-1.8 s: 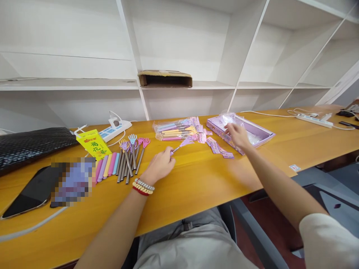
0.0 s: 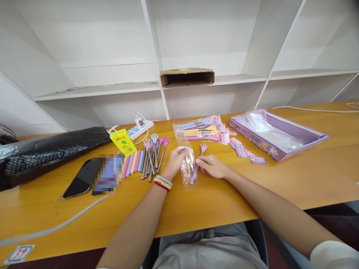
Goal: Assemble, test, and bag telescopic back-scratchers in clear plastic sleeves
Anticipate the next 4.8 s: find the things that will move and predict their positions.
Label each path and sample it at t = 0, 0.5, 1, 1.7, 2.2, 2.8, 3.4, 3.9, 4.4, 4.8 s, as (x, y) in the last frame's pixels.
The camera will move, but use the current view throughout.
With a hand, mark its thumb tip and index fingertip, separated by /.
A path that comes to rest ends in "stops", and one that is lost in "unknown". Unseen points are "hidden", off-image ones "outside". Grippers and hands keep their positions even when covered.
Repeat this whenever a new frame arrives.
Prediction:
purple telescopic back-scratcher: (198, 164) (204, 164) (206, 164) (210, 159) (211, 154) (205, 152) (205, 152) (202, 151) (201, 153) (199, 152)
clear plastic sleeve: (188, 161) (187, 162) (189, 161) (191, 161) (190, 156) (178, 146) (180, 146) (182, 146) (188, 150) (187, 150)
right hand: (197, 163)/(201, 170) (199, 166)/(202, 168) (198, 166)/(201, 166) (208, 158)/(212, 158) (202, 163)/(209, 156) (206, 159)/(213, 160) (206, 157)/(207, 157) (204, 158)/(202, 154) (204, 158)/(200, 149) (202, 157)/(201, 154)

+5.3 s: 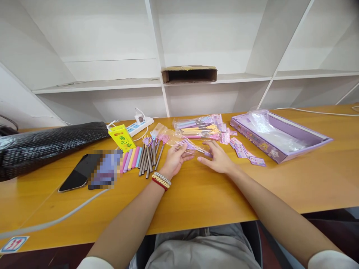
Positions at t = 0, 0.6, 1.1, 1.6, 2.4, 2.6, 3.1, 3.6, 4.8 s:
purple telescopic back-scratcher: (195, 149) (184, 144) (181, 145) (181, 147) (180, 147) (179, 146) (180, 147) (182, 147) (176, 138)
left hand: (187, 145)/(187, 143) (170, 137)/(168, 138) (177, 140)/(176, 141) (180, 142)/(179, 144) (181, 142)/(181, 145) (180, 141)/(180, 143) (181, 142)/(183, 144) (184, 143)/(184, 146) (190, 148)/(186, 146)
right hand: (199, 159)/(202, 144) (206, 156)/(206, 147) (205, 159)/(205, 147) (203, 164)/(201, 152) (201, 164)/(199, 151) (200, 166)/(198, 152) (199, 165)/(197, 152) (199, 166)/(197, 149) (201, 162)/(200, 161)

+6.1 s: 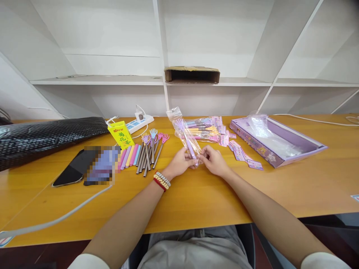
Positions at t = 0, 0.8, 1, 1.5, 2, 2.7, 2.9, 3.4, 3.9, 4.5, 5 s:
purple telescopic back-scratcher: (186, 140) (184, 140) (176, 139) (179, 141) (178, 140) (184, 140) (186, 143) (181, 142) (187, 145) (188, 144) (192, 150)
clear plastic sleeve: (185, 137) (183, 137) (174, 137) (177, 139) (177, 138) (182, 138) (185, 140) (180, 141) (184, 140) (186, 141) (192, 149)
left hand: (201, 161)/(196, 153) (198, 158)/(193, 150) (195, 153)/(189, 147) (194, 151)/(190, 148) (195, 151)/(189, 148) (199, 157)/(194, 154) (200, 160)/(196, 155) (195, 155)/(192, 152) (198, 156)/(196, 154) (201, 163)/(196, 154) (201, 164)/(199, 155)
right hand: (199, 157)/(202, 156) (199, 163)/(200, 151) (199, 158)/(200, 152) (196, 162)/(200, 163) (198, 155)/(200, 160) (199, 156)/(200, 158) (199, 155)/(201, 158) (203, 167)/(202, 161) (198, 158)/(201, 159) (198, 161)/(198, 156) (197, 165)/(203, 167)

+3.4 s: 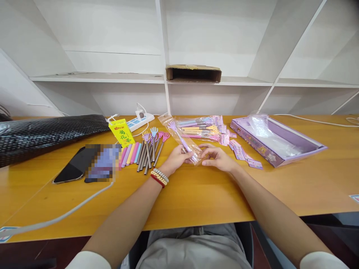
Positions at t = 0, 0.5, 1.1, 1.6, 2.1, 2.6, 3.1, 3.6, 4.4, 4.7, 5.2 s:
purple telescopic back-scratcher: (182, 140) (188, 143) (189, 143) (193, 149) (191, 144) (187, 136) (194, 138) (195, 145) (199, 152) stops
clear plastic sleeve: (181, 139) (185, 139) (187, 139) (193, 147) (192, 140) (189, 133) (195, 137) (197, 146) (202, 150) stops
small purple label card: hidden hidden hidden hidden hidden hidden (236, 142) (242, 135) (235, 136) (227, 140) (233, 136)
left hand: (196, 153)/(192, 150) (199, 154)/(196, 153) (202, 161)/(197, 152) (202, 162)/(199, 154) (198, 159)/(195, 149) (192, 155)/(188, 142) (191, 154)/(190, 145) (190, 155)/(192, 147) (190, 158)/(194, 151) stops
right hand: (204, 166)/(202, 159) (199, 157)/(201, 157) (199, 160)/(199, 155) (198, 163)/(203, 166) (202, 154)/(205, 161) (234, 151)/(243, 147) (239, 139)/(240, 141) (241, 132)/(237, 136) (231, 138)/(235, 134) (224, 143)/(227, 145) (229, 139)/(234, 141)

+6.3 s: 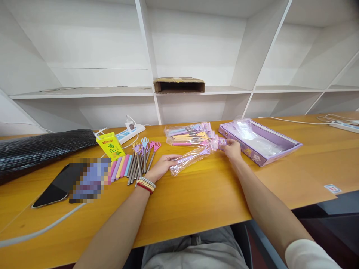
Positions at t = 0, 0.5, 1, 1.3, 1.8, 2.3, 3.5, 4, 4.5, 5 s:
purple telescopic back-scratcher: (188, 159) (188, 159) (188, 159) (188, 159) (188, 159) (189, 158) (190, 153) (193, 159) (192, 158) (188, 136)
clear plastic sleeve: (192, 158) (192, 158) (191, 158) (192, 158) (192, 158) (192, 158) (192, 151) (195, 156) (195, 157) (190, 136)
small purple label card: (222, 143) (217, 144) (215, 144) (215, 145) (213, 145) (215, 145) (211, 132) (214, 134) stops
left hand: (179, 163)/(182, 156) (179, 163)/(181, 156) (179, 163)/(182, 156) (179, 163)/(182, 156) (179, 163)/(181, 156) (180, 163)/(182, 158) (183, 158)/(182, 154) (188, 164)/(188, 160) (187, 165)/(188, 163) (172, 134)/(169, 133)
right hand: (221, 146)/(221, 142) (215, 148)/(218, 143) (216, 145)/(219, 144) (216, 147)/(220, 144) (220, 140)/(216, 141) (214, 147)/(216, 148) (200, 152)/(200, 151) (197, 154)/(198, 155) (211, 142)/(208, 144) (211, 135)/(211, 135)

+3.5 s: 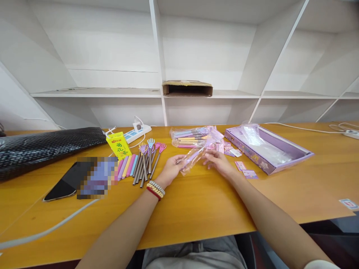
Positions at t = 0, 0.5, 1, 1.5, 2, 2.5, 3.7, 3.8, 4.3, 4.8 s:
purple telescopic back-scratcher: (195, 156) (198, 162) (198, 162) (194, 139) stops
clear plastic sleeve: (197, 154) (200, 160) (200, 160) (196, 139) (196, 137) (193, 138) stops
left hand: (189, 161)/(187, 156) (193, 167)/(193, 163) (192, 168)/(193, 166) (178, 136)/(175, 135) (180, 134)/(179, 133) (178, 140)/(177, 134) (180, 170)/(181, 164) (181, 170)/(181, 164) (147, 156)/(140, 152) (146, 158)/(142, 158)
right hand: (206, 155)/(205, 155) (203, 158)/(204, 158) (218, 146)/(214, 147) (217, 138)/(217, 138) (213, 139)/(218, 134) (227, 144)/(227, 141) (229, 155)/(232, 154) (229, 155)/(232, 153) (228, 155)/(231, 152) (232, 153)/(233, 151)

